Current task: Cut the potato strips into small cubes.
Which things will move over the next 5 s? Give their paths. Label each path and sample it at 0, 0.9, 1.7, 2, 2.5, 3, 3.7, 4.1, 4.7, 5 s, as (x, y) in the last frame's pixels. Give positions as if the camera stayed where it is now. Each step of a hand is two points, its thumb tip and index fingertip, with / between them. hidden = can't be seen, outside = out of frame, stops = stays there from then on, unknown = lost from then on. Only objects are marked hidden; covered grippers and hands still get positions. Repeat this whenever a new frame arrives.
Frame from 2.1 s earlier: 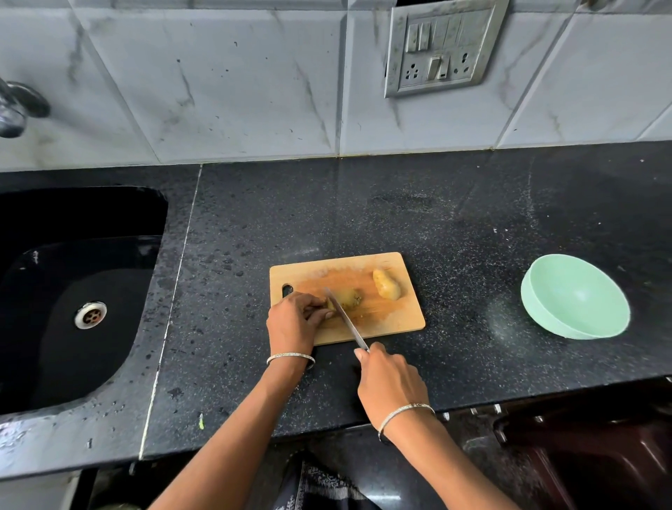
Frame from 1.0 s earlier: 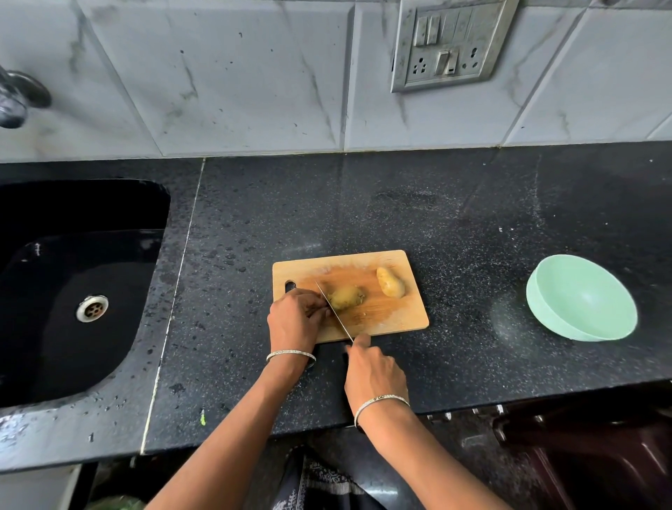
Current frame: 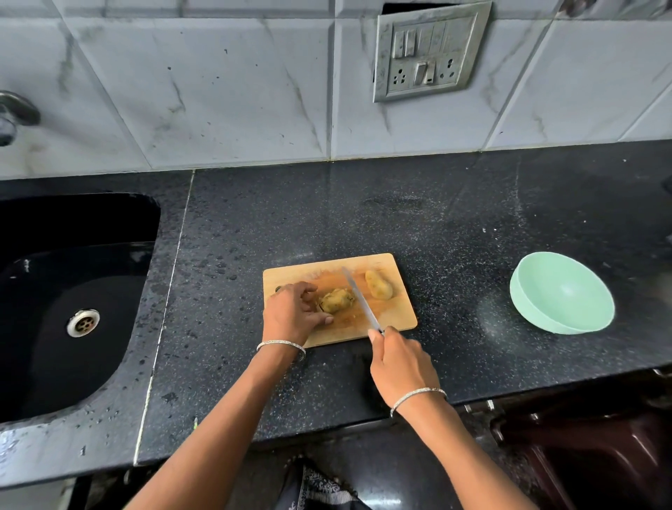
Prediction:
steel kitchen knife: (370, 312) (392, 305) (376, 314) (371, 314) (372, 312) (367, 321) (363, 321) (356, 322) (359, 318) (361, 317)
sliced brownish potato: (337, 301) (363, 291) stops
left hand: (333, 321)/(318, 291) (359, 307)/(350, 282) (337, 300)/(336, 298) (336, 303)/(335, 297) (336, 297)/(336, 295) (328, 296)/(333, 290) (335, 296)/(329, 297) (330, 301)/(327, 298) (330, 300)/(331, 296) (334, 305)/(329, 298)
right hand: (375, 328)/(381, 343) (399, 322)/(405, 338) (382, 331)/(390, 349) (377, 332)/(384, 347) (380, 333)/(385, 346) (372, 336)/(379, 351) (367, 335)/(374, 352) (364, 337)/(372, 353) (364, 334)/(371, 353) (368, 334)/(374, 353)

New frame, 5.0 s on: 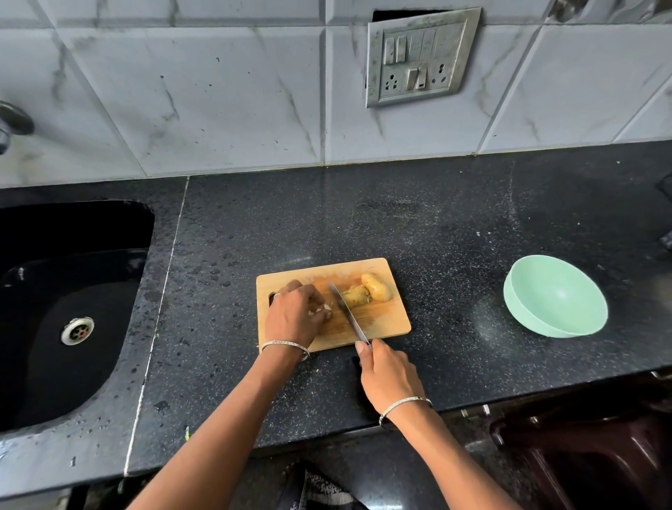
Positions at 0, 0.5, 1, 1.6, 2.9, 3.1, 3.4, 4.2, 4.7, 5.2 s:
steel kitchen knife: (354, 323) (346, 326) (344, 326) (340, 328) (330, 322) (352, 309) (364, 312) (361, 316) (359, 324) (353, 325)
bunch of pale cut potato pieces: (328, 308) (327, 310) (326, 310) hidden (308, 318) (312, 316) (318, 313) (333, 306) stops
left hand: (327, 311)/(322, 303) (325, 313)/(325, 306) (321, 309)/(320, 309) (318, 310)/(318, 312) (308, 315)/(303, 303) (306, 309)/(310, 299) (348, 307)/(339, 293) (330, 312)/(324, 306) (331, 309)/(328, 301) (330, 309)/(330, 301)
right hand: (361, 339)/(367, 359) (353, 343)/(362, 364) (350, 344)/(359, 364) (348, 344)/(358, 349) (334, 337)/(343, 358) (354, 326)/(358, 346) (366, 328)/(376, 348) (365, 333)/(375, 351) (365, 340)/(375, 351) (356, 340)/(366, 354)

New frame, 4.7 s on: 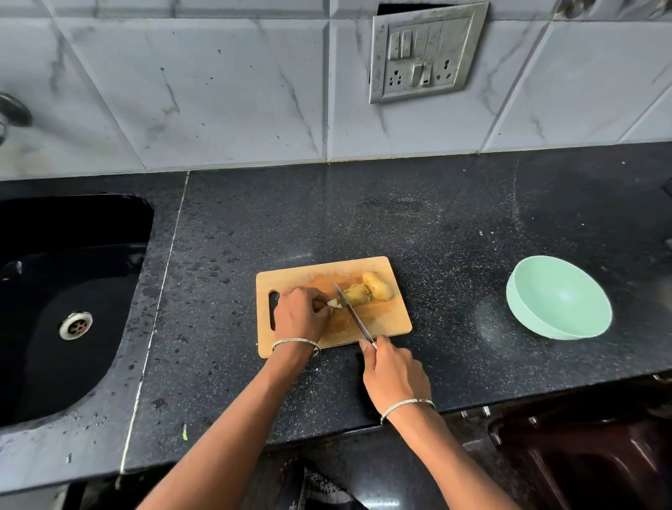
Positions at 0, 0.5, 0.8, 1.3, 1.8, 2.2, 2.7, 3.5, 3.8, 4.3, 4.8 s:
steel kitchen knife: (360, 323) (354, 324) (352, 325) (343, 324) (351, 319) (343, 325) (361, 314) (346, 319) (341, 323) (338, 325) (346, 324)
bunch of pale cut potato pieces: (335, 303) (334, 304) (333, 304) (334, 303) (327, 307) (324, 312) (325, 310) hidden hidden (318, 313) (319, 314)
left hand: (331, 307)/(329, 299) (331, 308)/(331, 299) (331, 308)/(329, 298) (326, 308)/(327, 305) (307, 299)/(311, 294) (315, 303)/(330, 298) (312, 292)/(309, 271) (324, 297)/(325, 300) (330, 303)/(320, 313) (297, 292)/(306, 285) (316, 294)/(316, 292)
right hand: (365, 339)/(376, 350) (356, 339)/(366, 354) (355, 343)/(363, 355) (351, 341)/(360, 346) (356, 336)/(366, 338) (348, 340)/(360, 346) (366, 330)/(379, 350) (352, 338)/(360, 344) (347, 342)/(357, 345) (344, 345)/(354, 351) (347, 341)/(356, 361)

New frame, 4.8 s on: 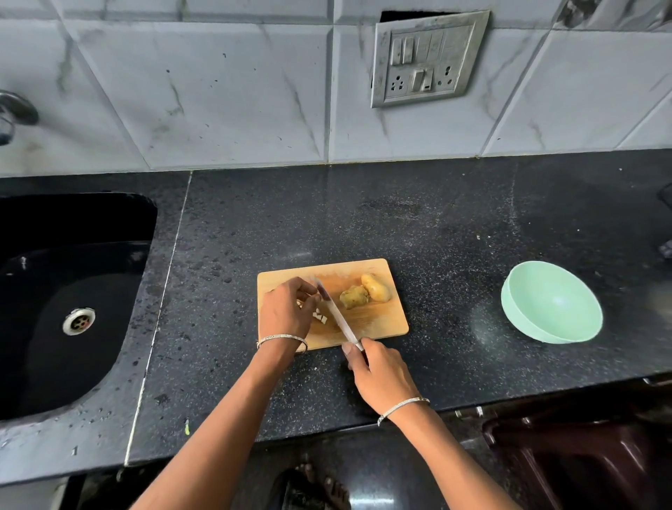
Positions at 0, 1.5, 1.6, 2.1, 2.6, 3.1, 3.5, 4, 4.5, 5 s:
steel kitchen knife: (344, 325) (366, 316) (365, 314) (354, 326) (352, 323) (350, 323) (344, 316) (351, 325) (348, 327) (349, 334)
bunch of pale cut potato pieces: (318, 314) (331, 303) stops
left hand: (316, 295)/(316, 293) (342, 308)/(335, 301) (337, 310)/(332, 299) (334, 313)/(329, 297) (339, 310)/(333, 295) (337, 309)/(330, 298) (336, 313)/(330, 302) (332, 314)/(329, 301) (328, 310)/(329, 302) (318, 305)/(320, 300)
right hand: (345, 341)/(354, 361) (366, 331)/(377, 355) (367, 330)/(377, 355) (357, 342)/(368, 356) (353, 339)/(362, 353) (353, 339)/(361, 358) (347, 335)/(357, 341) (356, 341)/(364, 359) (350, 343)/(359, 356) (352, 349)/(360, 364)

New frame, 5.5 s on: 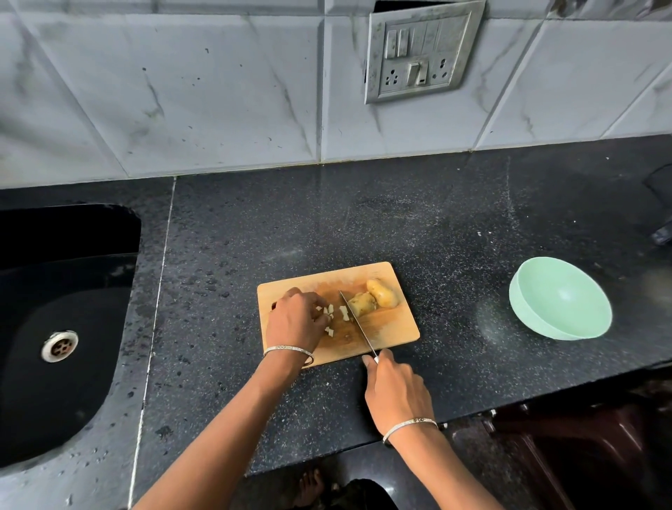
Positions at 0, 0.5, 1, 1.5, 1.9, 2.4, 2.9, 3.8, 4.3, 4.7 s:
steel kitchen knife: (363, 332) (347, 341) (354, 331) (371, 327) (383, 319) (381, 322) (382, 323) (369, 334) stops
bunch of pale cut potato pieces: (335, 314) (326, 323) (326, 324) hidden hidden hidden hidden (347, 311) stops
left hand: (325, 315)/(327, 303) (310, 307)/(312, 310) (324, 299)/(321, 303) (332, 312)/(331, 312) (356, 307)/(341, 295) (365, 311)/(356, 301) (365, 313)/(355, 305) (350, 320)/(341, 310) (353, 323)/(343, 308) (352, 323)/(345, 305)
right hand: (367, 352)/(377, 362) (350, 359)/(361, 378) (358, 348)/(364, 373) (374, 345)/(380, 366) (384, 336)/(389, 358) (383, 340)/(392, 362) (384, 339)/(393, 363) (374, 348)/(382, 369) stops

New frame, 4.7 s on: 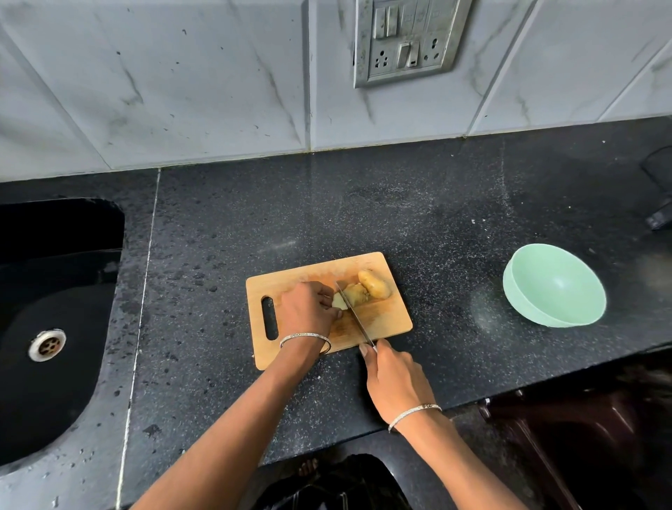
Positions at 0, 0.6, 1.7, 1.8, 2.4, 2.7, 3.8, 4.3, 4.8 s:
steel kitchen knife: (360, 324) (357, 326) (360, 332) (363, 335) (355, 328) (352, 326) (347, 324) (361, 315) (334, 323)
bunch of pale cut potato pieces: (339, 302) (337, 303) (339, 301) (338, 302) (338, 301) (338, 300) (338, 302) (336, 303) (305, 324)
left hand: (343, 316)/(336, 298) (341, 314)/(333, 301) (342, 315)/(336, 300) (343, 316)/(335, 301) (337, 317)/(333, 303) (335, 315)/(331, 301) (321, 307)/(328, 301) (318, 304)/(324, 299) (286, 294)/(294, 288)
right hand: (364, 343)/(374, 357) (363, 343)/(372, 356) (365, 349)/(373, 364) (373, 354)/(380, 374) (360, 343)/(368, 358) (357, 341)/(364, 360) (351, 344)/(362, 356) (366, 332)/(378, 347) (340, 344)/(350, 361)

